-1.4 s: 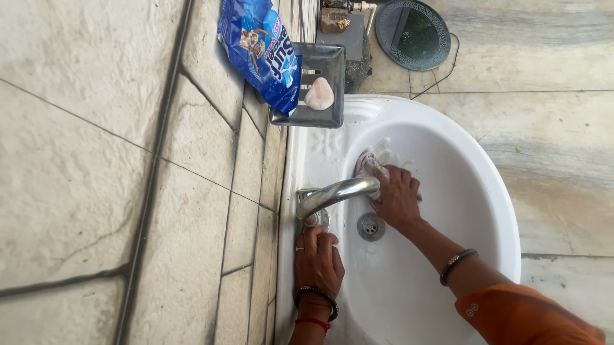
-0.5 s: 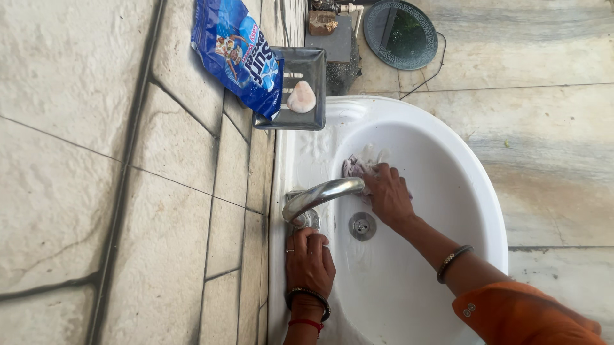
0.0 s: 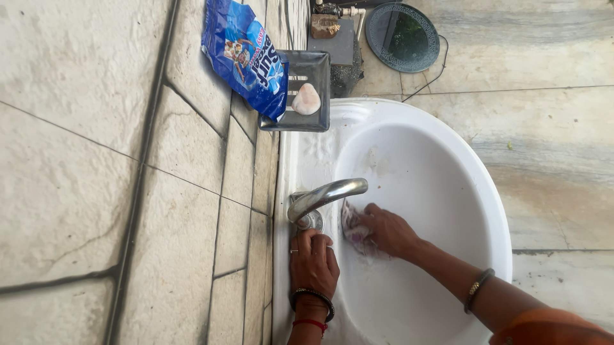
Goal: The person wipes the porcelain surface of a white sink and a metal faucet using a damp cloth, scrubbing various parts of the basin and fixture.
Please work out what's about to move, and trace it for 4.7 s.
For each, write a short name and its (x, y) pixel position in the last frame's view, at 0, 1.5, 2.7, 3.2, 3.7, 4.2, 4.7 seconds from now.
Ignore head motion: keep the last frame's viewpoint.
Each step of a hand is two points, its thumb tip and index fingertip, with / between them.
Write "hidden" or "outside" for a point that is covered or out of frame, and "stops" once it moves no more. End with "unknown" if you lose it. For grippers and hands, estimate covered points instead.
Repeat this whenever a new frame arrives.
white and purple cloth: (360, 235) (366, 258) (405, 273) (406, 264) (355, 122) (383, 118) (315, 163)
right hand: (368, 240)/(358, 224) (371, 257)/(360, 255) (417, 303)/(405, 274) (419, 298)/(416, 269) (361, 151)/(362, 103) (383, 143)/(399, 108) (324, 188)/(305, 177)

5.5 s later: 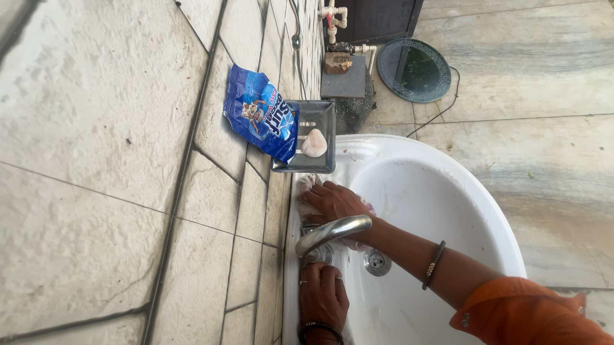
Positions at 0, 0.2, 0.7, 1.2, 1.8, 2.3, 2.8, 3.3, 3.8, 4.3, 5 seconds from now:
white and purple cloth: (321, 199) (337, 201) (334, 201) (328, 199) (333, 233) (332, 227) (335, 198) (332, 199) (332, 308) (341, 303) (368, 283)
left hand: (338, 278)/(336, 275) (339, 279)/(337, 276) (339, 280)/(338, 276) (340, 282)/(340, 279) (341, 281)/(339, 277) (337, 278)/(336, 277) (336, 275)/(336, 275) (334, 274)/(334, 273) (309, 306)/(315, 300) (317, 290)/(317, 284) (307, 282)/(309, 274)
right hand: (308, 213)/(308, 193) (313, 188)/(318, 172) (317, 177)/(331, 154) (322, 194)/(328, 180) (325, 227)/(311, 211) (318, 220)/(309, 204) (322, 203)/(314, 186) (322, 194)/(325, 172) (332, 319)/(328, 301) (332, 307)/(325, 285) (319, 316)/(320, 302)

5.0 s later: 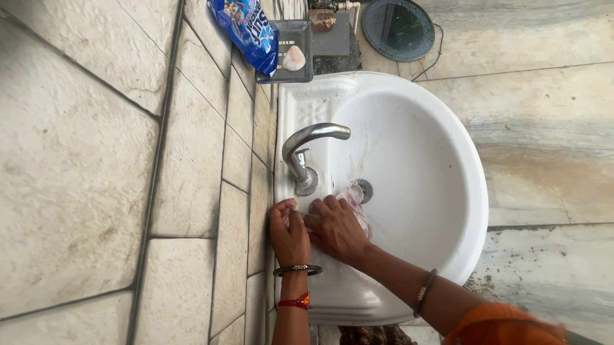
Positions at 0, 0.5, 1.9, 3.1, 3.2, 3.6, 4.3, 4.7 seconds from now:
white and purple cloth: (351, 206) (414, 176) (402, 137) (380, 250) (404, 212) (404, 157) (395, 142) (369, 160)
left hand: (296, 206)/(298, 201) (336, 227)/(327, 213) (352, 196)/(349, 187) (357, 189)/(353, 181) (356, 189)/(352, 182) (356, 186)/(352, 181) (358, 185)/(352, 182) (362, 185)/(356, 178)
right hand: (308, 235)/(308, 225) (429, 215)/(414, 196) (396, 173)/(387, 141) (384, 273)/(387, 253) (418, 236)/(405, 204) (425, 182)/(416, 158) (396, 170)/(410, 148) (347, 163)/(361, 156)

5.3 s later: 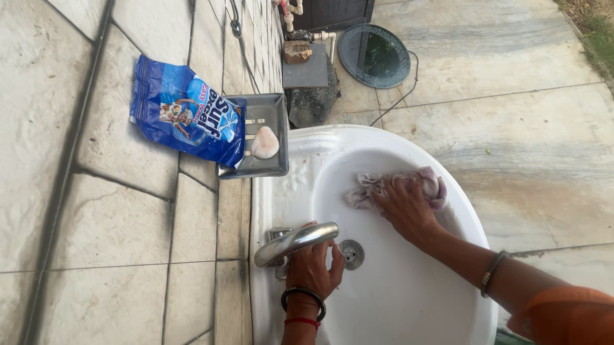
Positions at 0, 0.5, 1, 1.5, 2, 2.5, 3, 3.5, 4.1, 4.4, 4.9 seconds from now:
white and purple cloth: (395, 189) (363, 209) (373, 265) (380, 300) (378, 254) (367, 203) (359, 314) (395, 297) (337, 279) (390, 243) (348, 251)
left hand: (337, 249)/(332, 242) (338, 245)/(332, 243) (339, 244)/(333, 242) (343, 240)/(336, 237) (339, 243)/(332, 240) (335, 243)/(328, 238) (334, 269)/(334, 258) (326, 300)/(325, 281) (325, 300)/(323, 283) (325, 303)/(324, 284) (333, 298)/(329, 268)
right hand: (385, 218)/(374, 189) (345, 225)/(352, 203) (341, 276)/(338, 252) (364, 317)/(367, 289) (338, 265)/(342, 249) (348, 227)/(348, 200) (342, 320)/(354, 301) (397, 325)/(399, 297) (330, 301)/(338, 275) (407, 278)/(392, 254) (356, 232)/(364, 214)

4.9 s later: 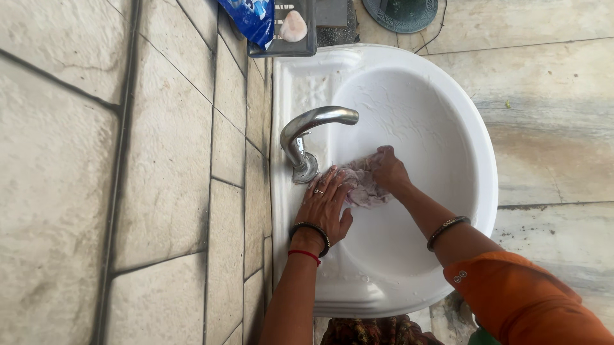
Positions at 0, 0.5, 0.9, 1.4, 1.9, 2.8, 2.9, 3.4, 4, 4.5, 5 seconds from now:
white and purple cloth: (363, 182) (370, 165) (388, 190) (363, 136) (403, 164) (370, 245) (396, 213) (366, 212) (368, 245) (379, 190) (383, 118)
left hand: (347, 209)/(346, 186) (355, 202)/(351, 175) (354, 197)/(350, 173) (354, 186)/(351, 165) (353, 180)/(346, 152) (362, 196)/(353, 173) (363, 230)/(356, 210) (350, 214)/(346, 202) (342, 210)/(336, 187) (337, 201)/(335, 185) (340, 202)/(337, 188)
right hand: (372, 164)/(382, 150) (365, 184)/(355, 166) (378, 182)/(406, 172) (366, 139)/(383, 124) (397, 160)/(386, 151) (385, 240)/(375, 219) (407, 205)/(395, 185) (375, 228)/(382, 206) (388, 232)/(369, 232) (404, 211)/(400, 187) (382, 126)/(369, 127)

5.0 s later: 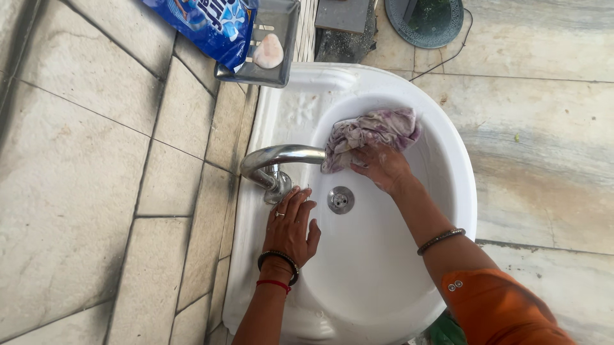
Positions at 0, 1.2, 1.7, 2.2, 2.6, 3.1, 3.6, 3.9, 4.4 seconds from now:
white and purple cloth: (371, 136) (356, 162) (351, 280) (334, 177) (345, 269) (374, 205) (360, 155) (372, 247) (406, 212)
right hand: (369, 145)/(357, 143) (362, 149)/(367, 126) (329, 245)/(336, 226) (325, 180)/(343, 158) (348, 271)/(324, 240) (374, 227)/(375, 189) (375, 169)/(364, 151) (379, 264)/(373, 237) (416, 227)/(401, 204)

